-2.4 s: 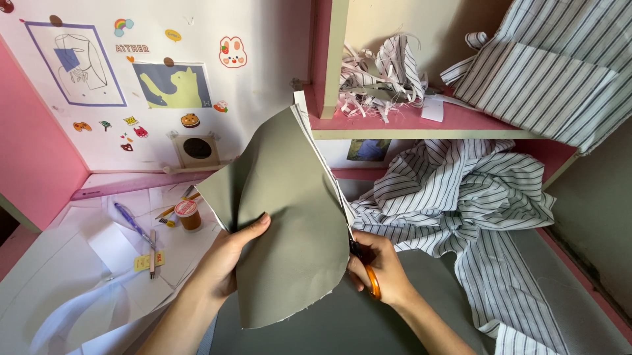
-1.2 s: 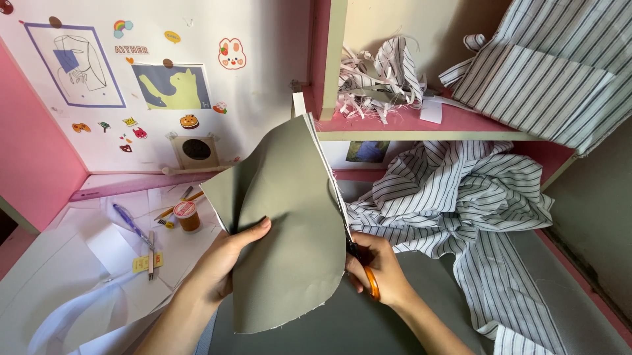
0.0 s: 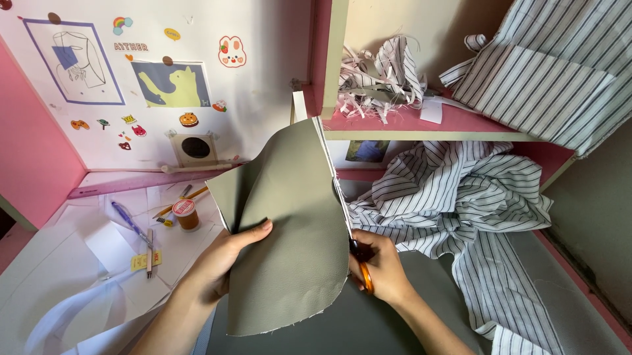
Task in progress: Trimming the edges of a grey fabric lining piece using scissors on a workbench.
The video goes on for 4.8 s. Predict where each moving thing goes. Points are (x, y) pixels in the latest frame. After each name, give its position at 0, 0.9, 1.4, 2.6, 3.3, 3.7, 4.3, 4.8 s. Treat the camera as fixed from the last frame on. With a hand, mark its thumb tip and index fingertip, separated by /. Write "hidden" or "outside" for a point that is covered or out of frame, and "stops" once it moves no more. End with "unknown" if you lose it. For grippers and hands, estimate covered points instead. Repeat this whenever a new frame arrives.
grey fabric lining piece: (284, 227) (282, 224) (289, 230) (292, 239) (290, 240) (297, 247) stops
orange-handled scissors: (354, 245) (354, 245) (357, 242) (360, 241) (359, 238) (365, 238) stops
left hand: (275, 224)/(279, 231) (271, 216)/(278, 214) (279, 223)/(283, 222) (284, 230)/(286, 224) (282, 228)/(286, 226) (288, 233)/(293, 231) stops
right hand: (343, 253)/(331, 252) (342, 253)/(345, 264) (343, 251)/(332, 251) (344, 245)/(341, 257) (339, 242)/(338, 251) (343, 237)/(337, 246) (339, 244)/(337, 231) (340, 243)/(338, 234)

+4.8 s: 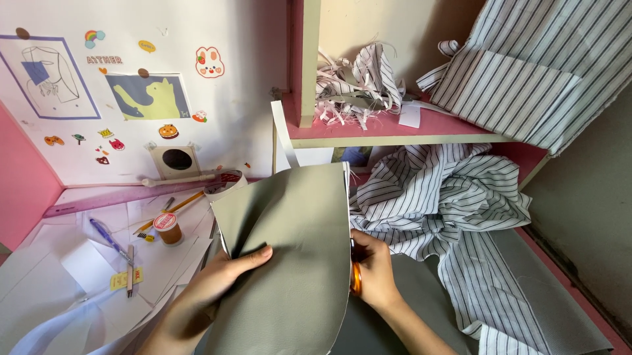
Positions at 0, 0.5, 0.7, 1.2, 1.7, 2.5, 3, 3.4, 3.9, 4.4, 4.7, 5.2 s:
grey fabric lining piece: (282, 259) (289, 264) (288, 264) (286, 263) (284, 262) (279, 256) (281, 257) (279, 256) (285, 263) (251, 221) (238, 214) (238, 214)
orange-handled scissors: (353, 244) (357, 245) (356, 244) (355, 243) (353, 241) (351, 249) (350, 245) (349, 243) (355, 244) (342, 249) (329, 265) (331, 262)
left hand: (273, 249)/(280, 240) (278, 258)/(285, 247) (277, 258)/(284, 246) (275, 257)/(282, 243) (273, 254)/(280, 244) (269, 248)/(271, 230) (272, 248)/(279, 240) (272, 248)/(277, 237) (276, 255)/(281, 237) (233, 223)/(225, 201) (221, 218)/(217, 199) (223, 219)/(215, 198)
right hand: (325, 252)/(324, 242) (327, 253)/(326, 238) (327, 252)/(327, 236) (329, 252)/(329, 236) (332, 247)/(331, 238) (333, 249)/(319, 234) (321, 253)/(320, 239) (325, 253)/(323, 241) (328, 251)/(323, 238) (324, 257)/(326, 267) (316, 285)/(329, 300) (319, 274)/(321, 281)

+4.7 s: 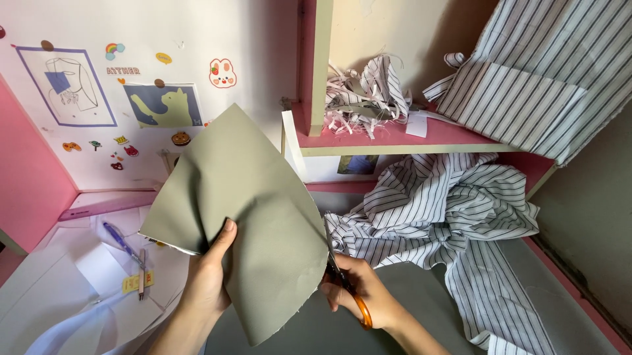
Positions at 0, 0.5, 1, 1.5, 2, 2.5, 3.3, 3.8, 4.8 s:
grey fabric lining piece: (247, 219) (247, 219) (244, 218) (249, 221) (258, 228) (256, 225) (268, 233) (269, 236) (275, 242)
orange-handled scissors: (335, 270) (337, 267) (337, 265) (340, 263) (339, 262) (338, 262) (342, 264) stops
left hand: (231, 222)/(227, 204) (233, 223)/(225, 203) (230, 223)/(223, 204) (235, 223)/(227, 205) (244, 227)/(238, 207) (244, 226)/(240, 207) (255, 230)/(258, 217) (256, 232)/(254, 213) (262, 233)/(266, 223)
right hand: (322, 289)/(335, 305) (325, 280)/(327, 286) (324, 277)/(330, 287) (326, 271)/(329, 282) (333, 275)/(330, 281) (325, 273)/(330, 281) (333, 271)/(326, 278) (335, 271)/(330, 277) (334, 269)/(323, 271)

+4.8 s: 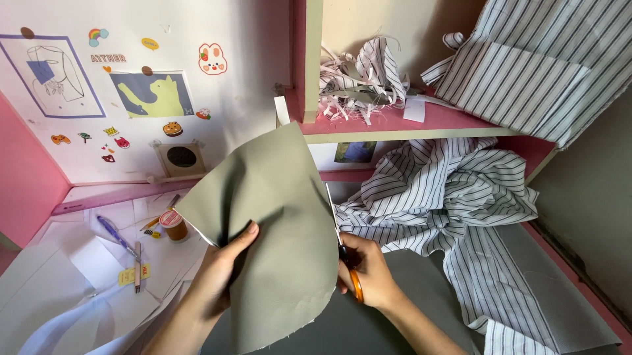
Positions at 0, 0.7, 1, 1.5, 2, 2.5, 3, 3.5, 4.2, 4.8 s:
grey fabric lining piece: (271, 232) (270, 231) (256, 221) (251, 215) (249, 215) (256, 216) (280, 269) (291, 276) (310, 287) (332, 287)
orange-handled scissors: (343, 250) (343, 244) (340, 249) (335, 255) (333, 253) (344, 235) (371, 219) (368, 223) (377, 218) (376, 214)
left hand: (257, 223)/(262, 213) (255, 223)/(260, 213) (241, 217)/(242, 200) (236, 214)/(233, 199) (236, 214)/(227, 195) (247, 221)/(235, 202) (151, 211)/(233, 220) (257, 249)/(255, 238) (235, 310)/(224, 304) (309, 307)/(308, 275)
right hand: (332, 257)/(321, 259) (331, 253)/(338, 265) (328, 265)/(330, 271) (324, 267)/(329, 274) (323, 265)/(330, 277) (319, 256)/(315, 244) (353, 236)/(355, 220) (344, 231)/(344, 226) (350, 234)/(359, 221) (350, 231)/(356, 217)

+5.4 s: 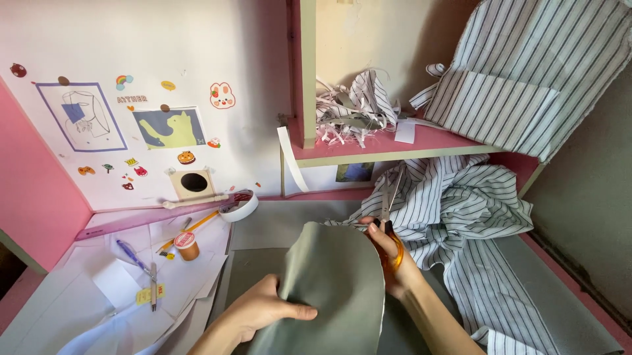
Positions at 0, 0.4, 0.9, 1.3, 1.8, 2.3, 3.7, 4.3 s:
grey fabric lining piece: (328, 294) (304, 276) (277, 240) (274, 236) (207, 201) (207, 204) (323, 322) (306, 327)
orange-handled scissors: (385, 224) (387, 225) (348, 254) (348, 252) (338, 266) (335, 270) (351, 253) (333, 284)
left hand: (316, 315)/(312, 297) (291, 274)/(286, 258) (270, 250)/(265, 236) (272, 249)/(259, 236) (225, 228)/(202, 214) (223, 225)/(201, 212) (288, 262)/(276, 287) (287, 260)/(256, 282)
right hand: (370, 226)/(362, 223) (375, 222)/(357, 218) (327, 275)/(327, 265) (327, 275)/(330, 262) (322, 274)/(317, 270) (328, 283)/(321, 279) (334, 260)/(331, 264) (313, 306)/(306, 291)

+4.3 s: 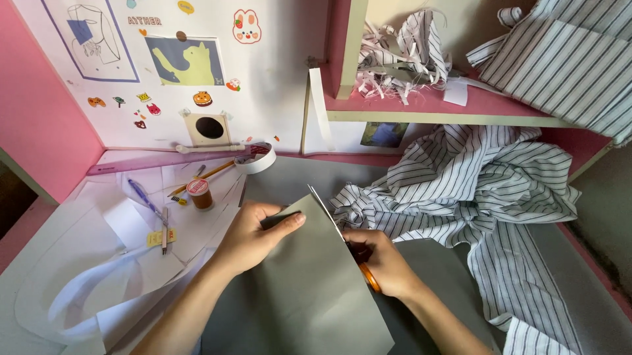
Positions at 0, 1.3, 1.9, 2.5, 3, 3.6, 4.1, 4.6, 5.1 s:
grey fabric lining piece: (318, 286) (309, 289) (307, 289) (317, 299) (329, 268) (299, 263) (311, 239) (324, 243) (266, 186)
orange-handled scissors: (351, 248) (350, 246) (347, 246) (363, 226) (415, 201) (380, 219) (403, 207) (397, 209) (367, 233)
left hand: (304, 216)/(269, 235) (304, 217)/(275, 238) (304, 219)/(294, 240) (324, 242)/(292, 258) (278, 262)/(268, 248) (279, 209)/(289, 190) (239, 254)/(284, 220) (303, 228)/(301, 232) (242, 182)/(230, 193)
right hand: (327, 266)/(321, 251) (336, 258)/(326, 259) (343, 261)/(325, 260) (346, 243)/(338, 227) (379, 206)/(395, 205) (410, 233)/(349, 218) (366, 214)/(383, 213) (364, 215)/(378, 209) (344, 238)/(354, 222)

